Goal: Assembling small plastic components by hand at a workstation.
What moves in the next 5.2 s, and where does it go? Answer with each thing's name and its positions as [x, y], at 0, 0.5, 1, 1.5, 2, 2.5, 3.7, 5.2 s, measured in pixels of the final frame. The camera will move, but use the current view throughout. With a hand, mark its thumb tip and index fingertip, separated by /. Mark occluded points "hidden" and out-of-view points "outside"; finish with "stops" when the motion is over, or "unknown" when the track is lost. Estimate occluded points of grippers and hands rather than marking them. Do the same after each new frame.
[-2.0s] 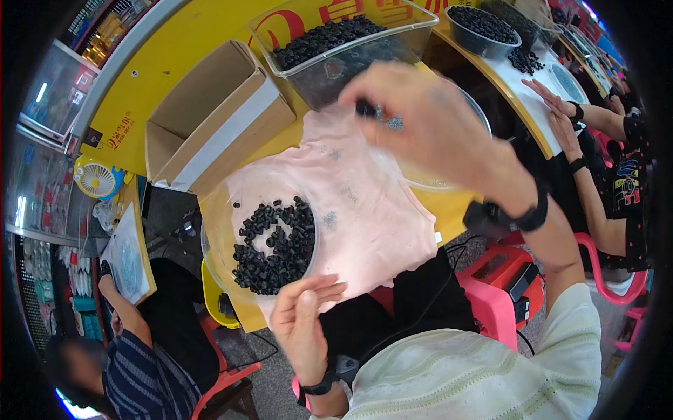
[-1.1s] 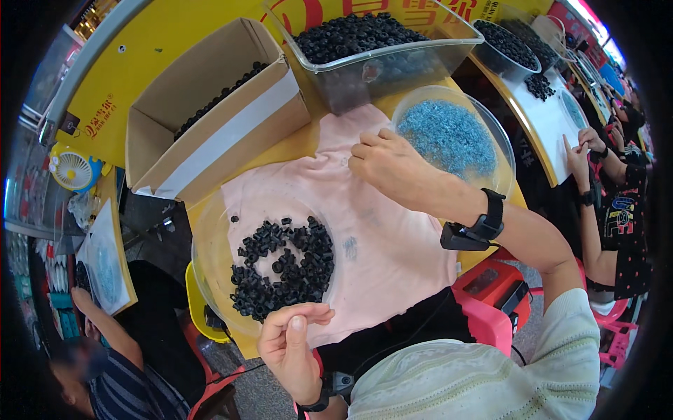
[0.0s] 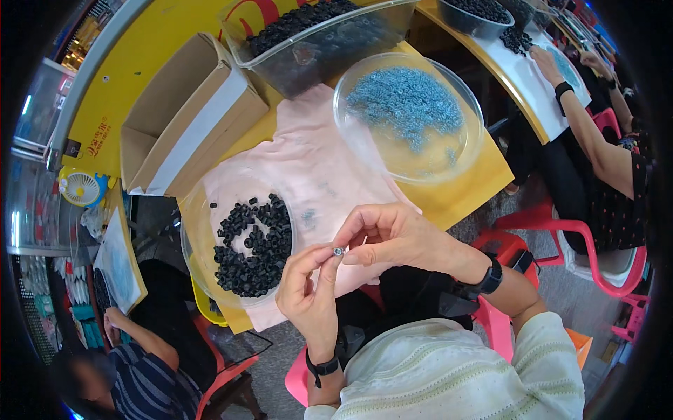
small tangled metal springs: [339, 251] [343, 237] [342, 235] [343, 235] [342, 239] [347, 236] [347, 237] [359, 244]
left hand: [333, 259]/[326, 252] [337, 246]/[338, 239] [336, 243]/[341, 240] [334, 238]/[347, 243] [344, 245]/[335, 237] [345, 245]/[344, 235] [339, 244]/[335, 235] [351, 251]/[347, 242]
right hand: [349, 256]/[338, 246] [356, 238]/[348, 232] [354, 234]/[348, 234] [352, 239]/[349, 232] [354, 234]/[355, 233] [354, 231]/[356, 239] [355, 244]/[354, 242] [359, 232]/[366, 247]

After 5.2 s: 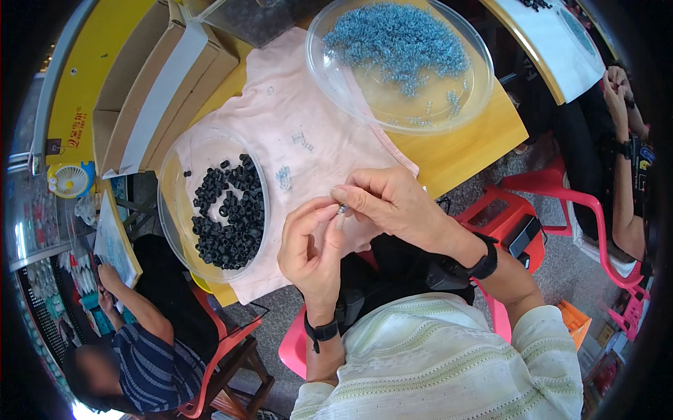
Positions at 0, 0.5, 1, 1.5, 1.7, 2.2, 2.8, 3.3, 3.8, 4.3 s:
small tangled metal springs: [342, 209] [329, 203] [334, 199] [328, 199] [331, 195] [332, 199] [332, 207] [326, 203] [331, 204] hidden
left hand: [334, 216]/[327, 207] [323, 208]/[318, 199] [333, 209]/[321, 194] [329, 209]/[314, 194] [333, 209]/[317, 195] [326, 209]/[319, 196] [335, 215]/[313, 200] [324, 215]/[314, 207] [332, 214]/[323, 195] [329, 216]/[322, 204]
right hand: [341, 195]/[351, 211] [345, 203]/[344, 197] [346, 198]/[344, 197] [343, 202]/[338, 196] [343, 200]/[340, 197] [340, 204]/[340, 197] [344, 205]/[340, 202] [340, 211]/[332, 202] [339, 200]/[344, 209] [336, 207]/[344, 209]

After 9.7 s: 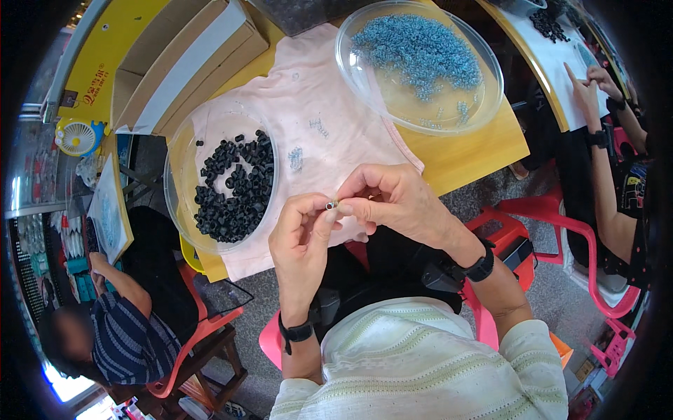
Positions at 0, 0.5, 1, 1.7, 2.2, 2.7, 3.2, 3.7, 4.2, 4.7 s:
small tangled metal springs: [331, 205] [354, 175] [354, 148] [355, 111] stops
small tangled metal springs: [317, 126] [317, 126] [317, 126] [317, 126] [325, 135] [312, 150] [312, 151] [319, 164] [325, 175] [329, 176]
left hand: [332, 212]/[326, 201] [322, 197]/[316, 192] [310, 207]/[306, 203] [318, 203]/[314, 198] [319, 199]/[312, 191] [315, 199]/[308, 188] [315, 189]/[295, 166] [315, 186]/[306, 164] [315, 180]/[322, 184] [315, 178]/[324, 188]
right hand: [345, 203]/[345, 206] [359, 182]/[364, 174] [338, 163]/[340, 150] [367, 146]/[364, 134] [349, 143]/[338, 133] [325, 151]/[321, 144] [325, 151]/[319, 142] [333, 164]/[332, 159] [338, 172]/[337, 172] [345, 176]/[344, 168]

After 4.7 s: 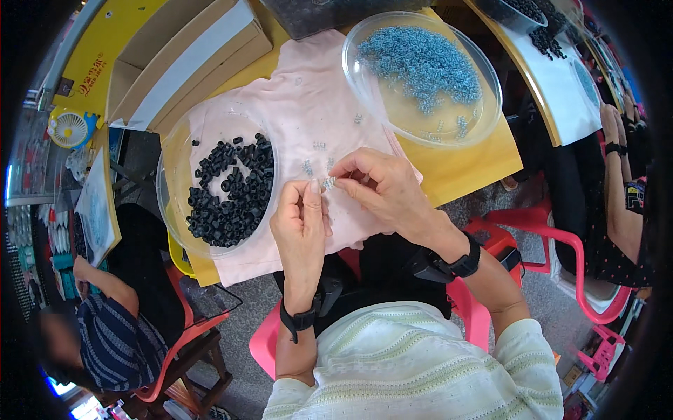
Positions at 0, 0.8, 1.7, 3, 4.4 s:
left hand: [314, 184]/[322, 195] [315, 207]/[307, 194] [304, 199]/[297, 177] [309, 190]/[304, 180] [326, 174]/[321, 166]
right hand: [345, 183]/[344, 175] [342, 174]/[342, 167] [322, 179]/[326, 172] [325, 157]/[323, 149] [345, 155]/[344, 149]

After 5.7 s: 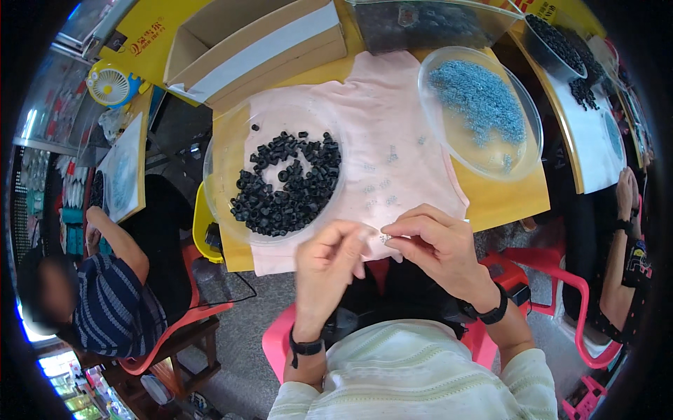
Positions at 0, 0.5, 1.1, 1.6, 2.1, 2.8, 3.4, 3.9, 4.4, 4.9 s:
small metal spring: [384, 238] [389, 243] [380, 258] [393, 258] [389, 283] [388, 279] hidden hidden hidden hidden
black plastic cap: hidden hidden hidden [290, 242] [348, 273] [378, 276] [332, 256] [315, 263] [318, 270] [330, 277]
left hand: [361, 231]/[364, 232] [284, 184]/[280, 170] [289, 179]/[284, 169] [293, 252]/[275, 225] [350, 282]/[338, 254] [375, 290]/[369, 268] [335, 269]/[321, 252] [313, 272]/[303, 252] [316, 278]/[309, 261] [327, 284]/[322, 265]
right hand: [394, 244]/[391, 231] [396, 250]/[394, 237] [387, 264]/[388, 253] [402, 266]/[401, 254] [399, 294]/[401, 276] [396, 285]/[398, 271] [362, 277]/[338, 242] [296, 188]/[297, 181] [278, 185]/[277, 178] [323, 199]/[322, 190]

